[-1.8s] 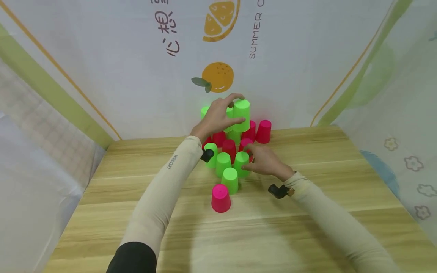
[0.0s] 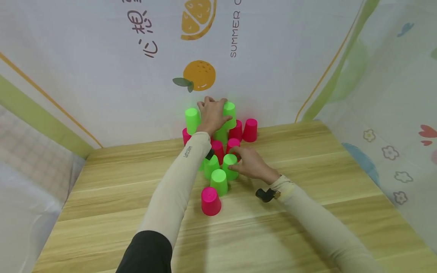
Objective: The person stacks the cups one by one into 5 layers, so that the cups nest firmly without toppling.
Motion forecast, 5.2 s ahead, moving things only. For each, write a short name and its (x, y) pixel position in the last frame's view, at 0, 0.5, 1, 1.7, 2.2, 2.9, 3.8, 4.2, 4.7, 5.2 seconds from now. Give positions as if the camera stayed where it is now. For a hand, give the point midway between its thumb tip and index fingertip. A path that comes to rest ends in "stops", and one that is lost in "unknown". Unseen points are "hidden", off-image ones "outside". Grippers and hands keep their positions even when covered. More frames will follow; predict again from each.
green plastic cup: (230, 166) (230, 166) (230, 165) (238, 161) (246, 150) (249, 125) (245, 113) stops
pink plastic cup: (211, 202) (211, 202) (211, 202) (211, 202) (209, 200) (209, 201) (211, 202) (208, 197) (200, 174) (190, 138)
left hand: (227, 108) (213, 105) (199, 152) (201, 193) (203, 196) (207, 198) (209, 201) (206, 195) (197, 172) (186, 135)
right hand: (226, 162) (226, 161) (226, 160) (234, 155) (244, 143) (247, 118) (244, 106) (243, 106) (247, 107) (247, 123)

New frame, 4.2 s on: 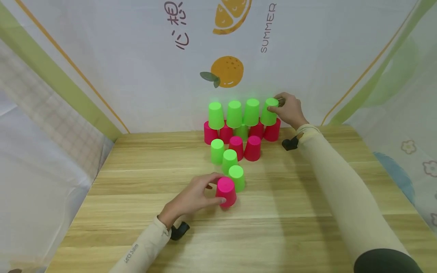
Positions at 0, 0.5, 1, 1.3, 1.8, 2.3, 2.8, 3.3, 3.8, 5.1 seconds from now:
pink plastic cup: (226, 192) (221, 169) (213, 132) (215, 115) (221, 98) (224, 93) stops
green plastic cup: (237, 178) (237, 178) (237, 178) (237, 178) (237, 178) (236, 180) (236, 181) (237, 181) (237, 182) (247, 157)
left hand: (224, 190) (218, 167) (211, 129) (212, 112) (217, 93) (220, 89) (222, 90) (218, 96) (202, 107) (206, 159)
right hand: (268, 103) (272, 105) (271, 122) (254, 140) (233, 172) (231, 177) (231, 177) (232, 177) (232, 177) (243, 149)

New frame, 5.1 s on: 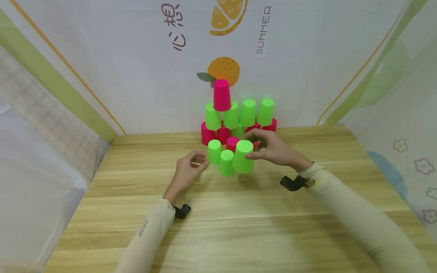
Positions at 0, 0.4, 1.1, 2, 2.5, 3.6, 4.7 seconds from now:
green plastic cup: (244, 156) (245, 135) (244, 99) (241, 92) (241, 93) (246, 93) (246, 93)
green plastic cup: (227, 162) (227, 162) (228, 163) (230, 164) (229, 166) (229, 161) (249, 114)
left hand: (203, 159) (214, 165) (222, 164) (226, 165) (227, 165) (227, 158) (248, 106)
right hand: (240, 149) (243, 127) (241, 88) (238, 81) (240, 82) (252, 96) (248, 143)

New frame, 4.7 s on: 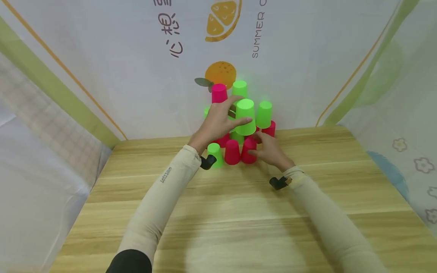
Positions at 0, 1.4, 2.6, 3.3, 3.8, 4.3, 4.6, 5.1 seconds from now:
green plastic cup: (245, 117) (263, 94) (258, 95) stops
pink plastic cup: (249, 150) (249, 151) (250, 151) (250, 135) (242, 125) (239, 102) (234, 89) (228, 73)
left hand: (244, 109) (260, 88) (251, 73) (205, 119) (204, 145) (210, 150) stops
right hand: (246, 145) (245, 146) (245, 145) (246, 129) (240, 116) (236, 92) (230, 78) (223, 59)

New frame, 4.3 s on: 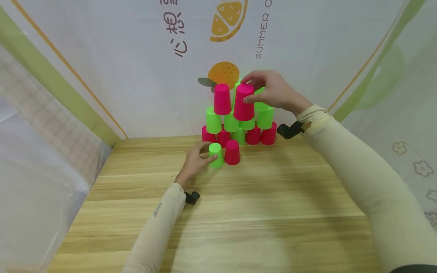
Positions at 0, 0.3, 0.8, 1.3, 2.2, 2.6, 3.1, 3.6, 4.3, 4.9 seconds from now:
pink plastic cup: (244, 102) (240, 89) (233, 74) (231, 73) (235, 71) (235, 71) (235, 71) hidden hidden hidden
green plastic cup: (216, 155) (216, 156) (216, 155) (215, 156) (218, 143) (228, 118) (249, 82) (260, 67) (257, 68) (258, 70)
left hand: (212, 150) (212, 151) (212, 153) (213, 154) (213, 138) (223, 111) (244, 74) (256, 58) (254, 58) (253, 61)
right hand: (240, 92) (234, 78) (228, 59) (227, 58) (246, 72) (252, 109) (236, 140) (229, 146) stops

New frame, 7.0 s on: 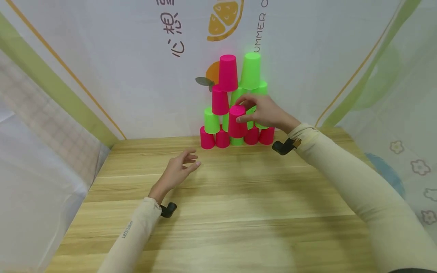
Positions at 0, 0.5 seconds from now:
pink plastic cup: (238, 121) (239, 84)
left hand: (195, 156) (202, 165)
right hand: (233, 113) (235, 75)

